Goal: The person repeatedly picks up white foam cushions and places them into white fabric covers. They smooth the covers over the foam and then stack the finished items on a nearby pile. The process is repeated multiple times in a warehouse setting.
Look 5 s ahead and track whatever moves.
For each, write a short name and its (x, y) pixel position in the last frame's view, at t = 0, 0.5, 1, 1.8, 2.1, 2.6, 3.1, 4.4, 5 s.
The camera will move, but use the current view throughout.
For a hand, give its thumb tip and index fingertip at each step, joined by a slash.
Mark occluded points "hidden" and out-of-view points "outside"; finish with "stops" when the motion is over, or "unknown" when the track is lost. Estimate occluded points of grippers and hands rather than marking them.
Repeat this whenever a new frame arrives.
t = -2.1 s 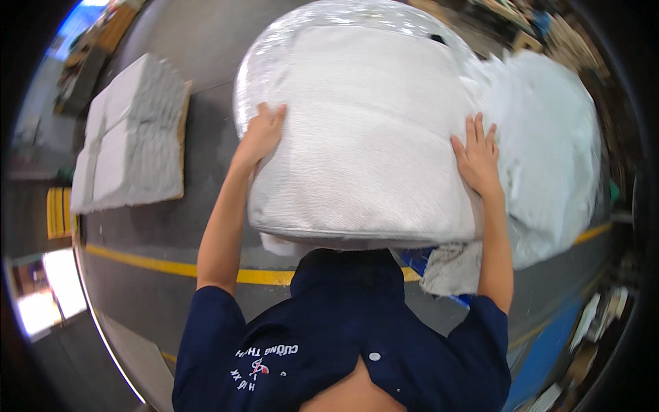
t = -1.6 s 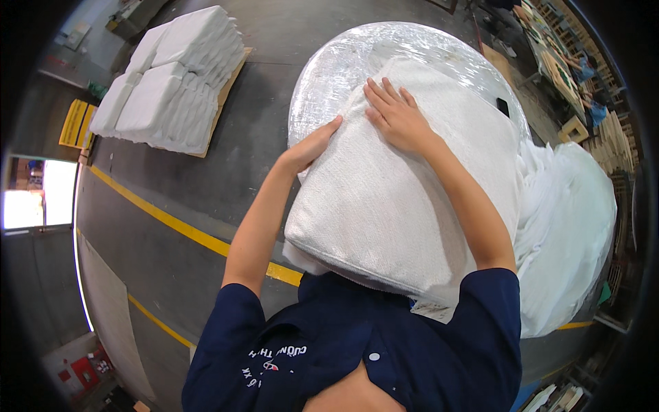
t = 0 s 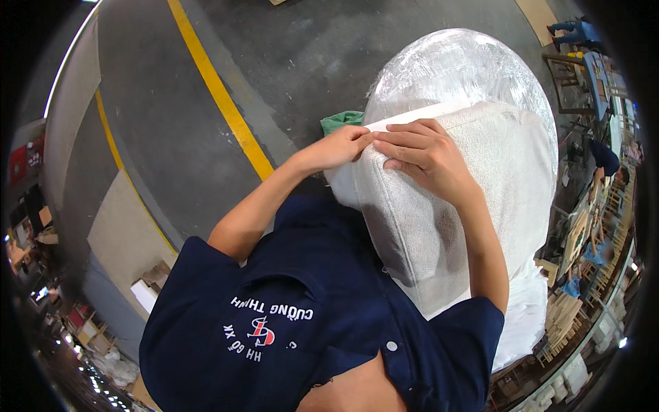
cushion in off-white fabric cover: (453, 201) (457, 213) (483, 218) (485, 227) (475, 209) (468, 202) (463, 207) outside outside
left hand: (375, 136)/(378, 148) (371, 146)/(377, 140) (388, 141)/(396, 121) (467, 150)/(491, 132) (507, 131)/(518, 103) (503, 100)/(480, 91) (484, 103)/(466, 93) outside unknown
right hand: (388, 167)/(380, 146) (365, 149)/(374, 150) (460, 241)/(487, 234) (471, 280)/(490, 283) (507, 248)/(520, 250) (515, 253)/(503, 241) (496, 297)/(488, 286) outside outside

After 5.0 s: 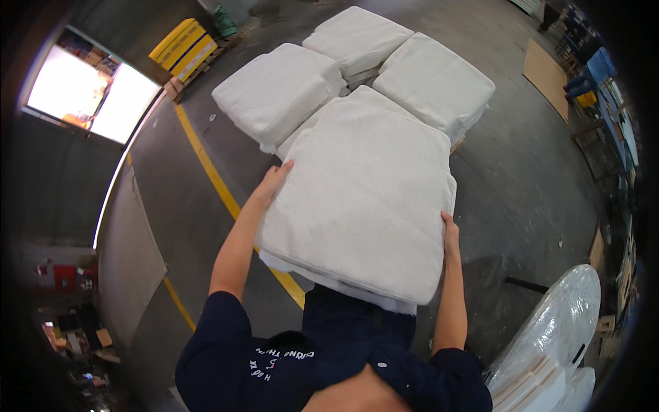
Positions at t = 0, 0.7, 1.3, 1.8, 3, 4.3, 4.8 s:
cushion in off-white fabric cover: (362, 196) (358, 145) stops
white foam cushion pad: (548, 393) (548, 393) (548, 393) (548, 393) (520, 409) (518, 398) (518, 398)
left hand: (292, 160)/(286, 172) (312, 105)/(310, 110) (402, 216)/(397, 210) (512, 401)/(519, 401) outside unknown
right hand: (442, 210)/(432, 214) (407, 164)/(413, 176) (374, 323)/(374, 320) outside unknown

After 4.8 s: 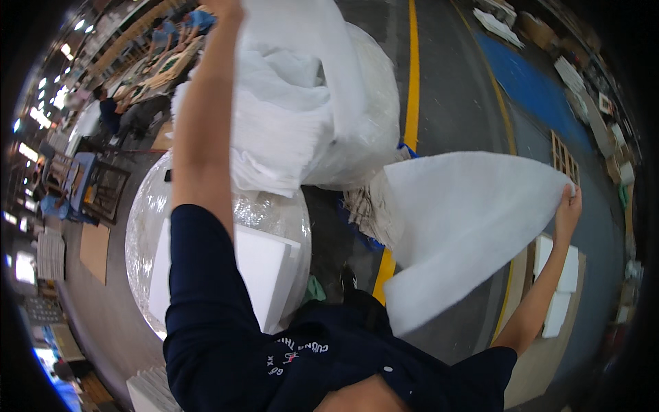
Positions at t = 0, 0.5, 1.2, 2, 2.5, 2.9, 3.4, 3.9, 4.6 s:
white batting sheet: (463, 221) (516, 198) (324, 254) (350, 292) (275, 387) (206, 319) (229, 294) (212, 306) (221, 296)
white batting sheet: (314, 46) (258, 55) (245, 91) stops
left hand: outside (294, 103)/(288, 82) (433, 371)/(413, 288) (317, 368)/(298, 355) outside (132, 360)/(132, 356) (152, 323)/(161, 322) (161, 347)/(159, 342) (162, 331)/(163, 329)
right hand: (567, 183)/(567, 180) (564, 174)/(560, 171) (462, 166)/(443, 120) (558, 68)/(517, 41) (230, 86)/(243, 62) (116, 181)/(126, 170) (176, 206)/(189, 194) (184, 210)/(183, 200) (182, 205)/(186, 201)

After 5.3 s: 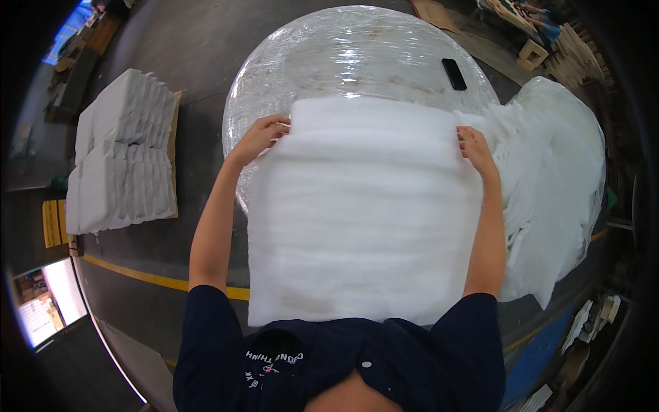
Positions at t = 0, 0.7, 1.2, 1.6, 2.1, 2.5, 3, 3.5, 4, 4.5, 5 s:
white batting sheet: (366, 206) (366, 216) (373, 246) (371, 245) (367, 232) (368, 212) (368, 221) (365, 205) (365, 203) (364, 201) (373, 203)
left hand: (288, 124)/(293, 123) (262, 273)/(260, 268) (261, 304)/(261, 294) (270, 313)/(269, 302) (282, 311)/(279, 300) (279, 301)/(275, 291) (227, 196)/(242, 193) (265, 109)/(265, 112) (283, 118)/(272, 108) (273, 108)/(258, 104) (290, 107)/(281, 109)
right hand: (457, 130)/(456, 132) (470, 282)/(470, 288) (484, 291)/(478, 297) (482, 303)/(474, 306) (449, 306)/(451, 298) (445, 289)/(451, 282) (495, 195)/(492, 191) (466, 109)/(465, 106) (455, 116)/(458, 117) (459, 118)/(463, 117) (455, 117)/(453, 122)

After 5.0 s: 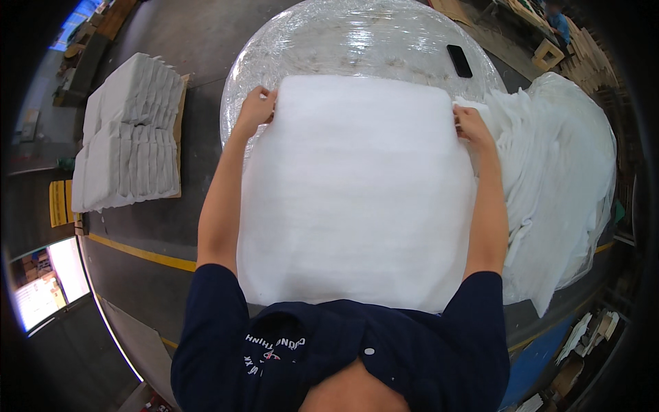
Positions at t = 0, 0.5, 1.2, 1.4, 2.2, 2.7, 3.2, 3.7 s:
left hand: (274, 91)/(267, 94) (312, 105)/(281, 87) (311, 97)/(282, 91) (302, 97)/(271, 98) (294, 110)/(273, 117) (293, 83)/(278, 88) (291, 90)/(274, 95) (314, 119)/(290, 92)
right hand: (446, 100)/(446, 106) (428, 108)/(450, 108) (424, 101)/(449, 105) (421, 97)/(438, 112) (429, 110)/(447, 122) (430, 84)/(421, 95) (435, 92)/(444, 112) (413, 131)/(442, 110)

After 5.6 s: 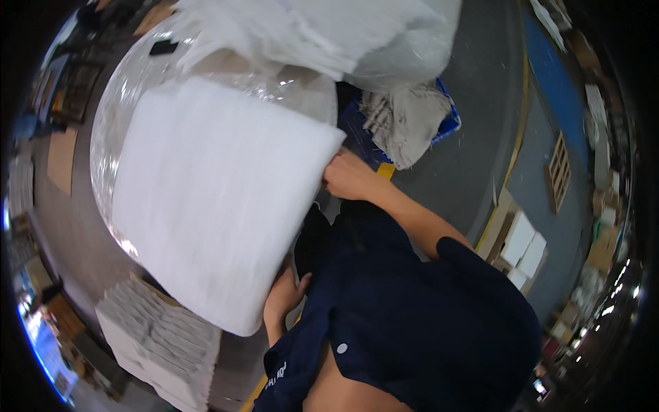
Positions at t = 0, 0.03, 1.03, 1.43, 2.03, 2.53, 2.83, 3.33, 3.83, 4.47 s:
white batting sheet: (216, 196) (215, 201) (192, 200) stops
beige fabric cushion cover: (410, 122) (410, 122) (421, 116) (447, 118) (485, 172) (441, 145) (444, 126) (479, 135) (503, 166) (478, 210)
left hand: (305, 273)/(291, 256) (313, 274)/(302, 255) (360, 247)/(356, 245) (385, 212)/(384, 208) (504, 113)/(520, 102) (466, 112)/(439, 127) (414, 44)/(406, 65) (437, 12)/(412, 22) (470, 221)/(463, 224) (404, 198)/(421, 189)
right hand: (329, 184)/(321, 180) (335, 183)/(327, 179) (398, 147)/(403, 148) (470, 127)/(468, 123) (542, 165)/(548, 145) (552, 144)/(552, 134) (555, 135)/(553, 124) (582, 154)/(567, 145) (572, 143)/(556, 130) (547, 222)/(540, 209)

